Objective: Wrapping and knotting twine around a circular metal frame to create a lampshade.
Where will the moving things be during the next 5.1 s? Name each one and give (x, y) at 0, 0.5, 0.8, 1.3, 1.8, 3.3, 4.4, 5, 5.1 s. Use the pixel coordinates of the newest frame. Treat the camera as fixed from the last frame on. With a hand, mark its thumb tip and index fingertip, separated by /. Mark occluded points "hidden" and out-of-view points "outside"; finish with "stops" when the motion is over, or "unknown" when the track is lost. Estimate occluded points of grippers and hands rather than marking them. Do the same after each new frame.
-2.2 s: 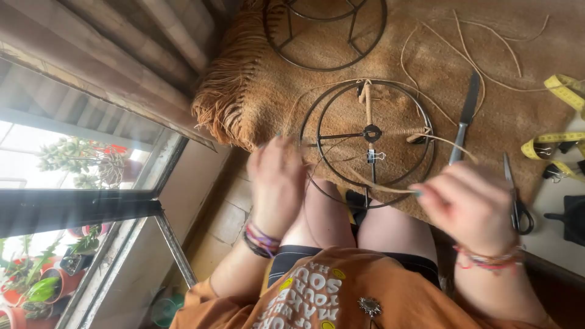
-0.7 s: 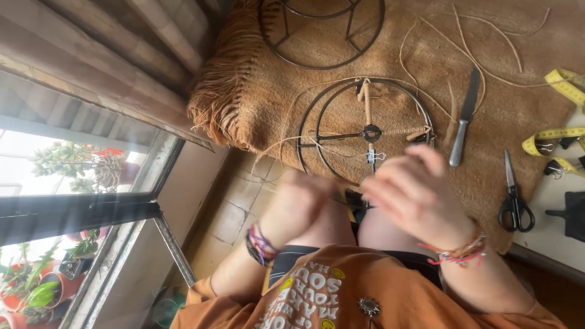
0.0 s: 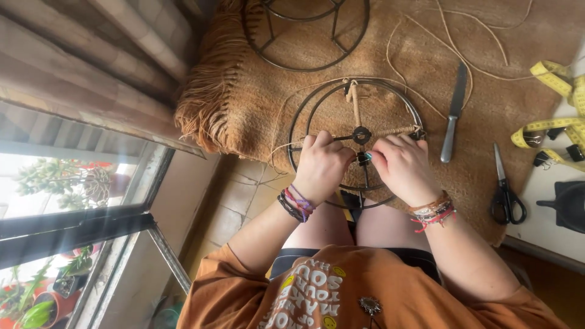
black binder clip: (364, 158) (461, 152) (457, 148) stops
long tan twine strand: (291, 146) (341, 156) (342, 158) (350, 154) (348, 194) (350, 148) (293, 147) (298, 144) (287, 149)
left hand: (357, 153)/(349, 157) (325, 157)/(341, 152) (322, 163)/(334, 159) (332, 167)/(346, 165) (378, 156)/(375, 146) (347, 150)/(346, 150) (375, 171)/(368, 156) (243, 127)/(241, 134) (248, 133)/(226, 123)
right hand: (370, 154)/(376, 155) (469, 153)/(479, 164) (418, 169)/(411, 166) (366, 154)/(363, 161) (408, 144)/(400, 147) (351, 159)/(348, 163) (358, 154)/(359, 162) stops

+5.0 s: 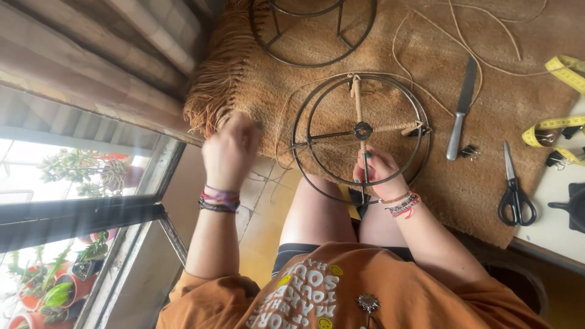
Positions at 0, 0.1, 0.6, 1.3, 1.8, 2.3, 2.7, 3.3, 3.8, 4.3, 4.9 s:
long tan twine strand: (306, 144) (296, 149) (314, 159) (405, 148) (319, 143) (397, 163) (327, 78) (297, 146) (306, 151) (378, 149) (328, 143)
left hand: (252, 126)/(250, 133) (257, 133)/(236, 122) (392, 187)/(384, 171) (392, 178)/(398, 175) (298, 134)/(286, 136) (375, 163)/(369, 161) (269, 89)/(271, 92) (379, 154)/(372, 146) (389, 157)/(378, 161) (357, 136)/(354, 156) (308, 117)/(306, 137)
right hand: (366, 154)/(366, 165) (367, 153)/(368, 165) (369, 153)/(360, 159) (369, 156)/(360, 149) (363, 156)/(365, 171) (364, 151)/(351, 137) (361, 158)/(360, 168) (387, 154)/(386, 163) (416, 143)/(408, 142) (386, 154)/(370, 159) (373, 157)/(368, 170)

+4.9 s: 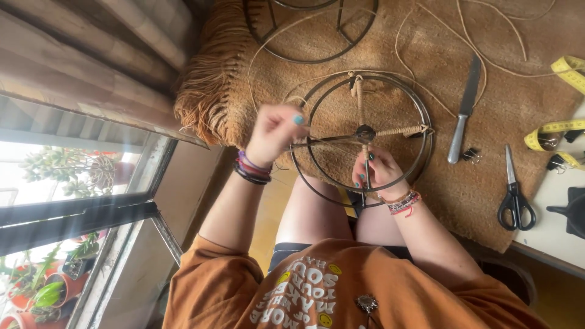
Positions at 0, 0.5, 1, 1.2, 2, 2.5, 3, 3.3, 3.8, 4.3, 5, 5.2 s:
long tan twine strand: (324, 141) (361, 94) (403, 101) (416, 142) (291, 161) (373, 152) (369, 120) (362, 105) (335, 134) (375, 146) (359, 145) (366, 143)
left hand: (304, 114)/(302, 135) (293, 90)/(300, 68) (341, 69)/(349, 73) (341, 87)/(376, 54) (381, 153)/(374, 151) (365, 151)/(353, 165) (337, 136)/(338, 148) (301, 71)/(314, 65) (369, 177)/(360, 172) (376, 148)/(374, 142) (345, 145)/(347, 167) (349, 140)/(348, 159)
right hand: (371, 153)/(365, 167) (370, 151)/(363, 163) (371, 147)/(362, 165) (371, 148)/(363, 162) (400, 145)/(395, 147) (379, 143)/(364, 156) (368, 154)/(364, 167) (366, 159)/(366, 163) (362, 155)/(363, 154) (394, 144)/(386, 151) (383, 133)/(379, 141) (386, 128)/(362, 142)

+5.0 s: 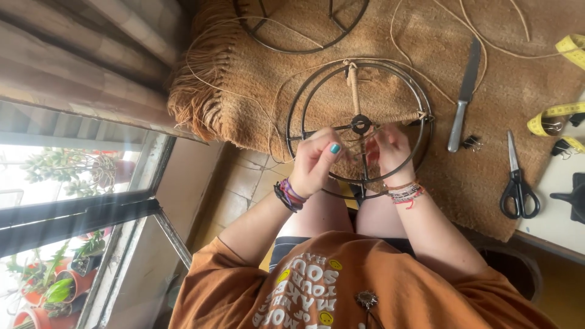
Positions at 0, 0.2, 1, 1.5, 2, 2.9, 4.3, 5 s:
long tan twine strand: (355, 142) (362, 140) (357, 130) (366, 137) (374, 142) (370, 137) (354, 142) (368, 141)
left hand: (339, 144)/(341, 166) (343, 139)/(343, 158) (314, 106)/(328, 100) (372, 157)/(376, 145) (368, 139)/(369, 140) (379, 148)/(366, 147) (345, 155)/(338, 154) (379, 164)/(375, 159)
right hand: (381, 128)/(377, 136) (383, 122)/(359, 138) (366, 148)/(362, 157) (370, 141)/(372, 149) (385, 148)/(378, 151) (368, 151)/(372, 153) (364, 140)/(358, 152) (373, 142)/(375, 152)

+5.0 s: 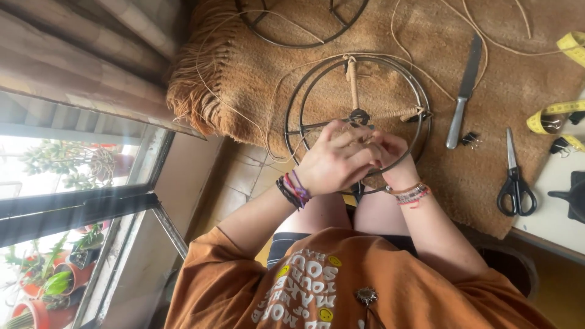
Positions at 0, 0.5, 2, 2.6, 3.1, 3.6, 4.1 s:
long tan twine strand: (366, 140) (375, 139) (353, 141) (354, 138) (351, 136) (359, 145) (371, 149)
left hand: (376, 162)/(371, 157) (363, 144)/(378, 138) (336, 148)/(337, 165) (344, 155)/(343, 154) (346, 147)/(335, 148) (349, 131)/(347, 130) (370, 156)/(366, 151)
right hand: (370, 142)/(373, 151) (399, 145)/(390, 152) (370, 148)/(366, 147) (361, 147)/(350, 138) (362, 139)/(350, 131) (385, 144)/(389, 129) (380, 150)/(393, 136)

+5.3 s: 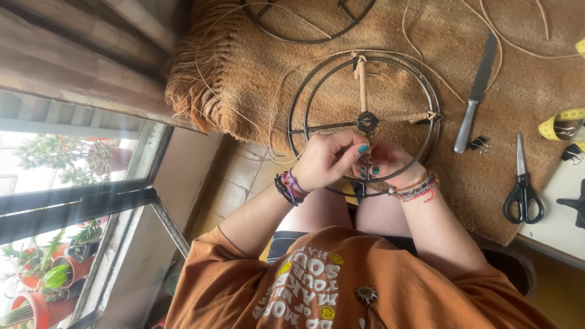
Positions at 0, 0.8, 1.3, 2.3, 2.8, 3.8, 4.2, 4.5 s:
black binder clip: (479, 143) (479, 143) (479, 143) (479, 143) (479, 143) (504, 140) (388, 161) (380, 156)
long tan twine strand: (367, 154) (363, 146) (366, 157) (370, 151) (366, 145) (298, 152) (296, 155) (292, 158)
left hand: (362, 147)/(363, 160) (367, 140)/(348, 148) (358, 142)/(357, 137) (362, 157)/(359, 164) (364, 157)/(367, 160) (378, 144)/(370, 140) stops
right hand: (369, 172)/(371, 158) (371, 151)/(373, 166) (399, 153)/(393, 170) (382, 140)/(390, 131) (371, 146)/(372, 155) (511, 152)/(509, 150) (397, 169)/(400, 161) (394, 159)/(399, 157)

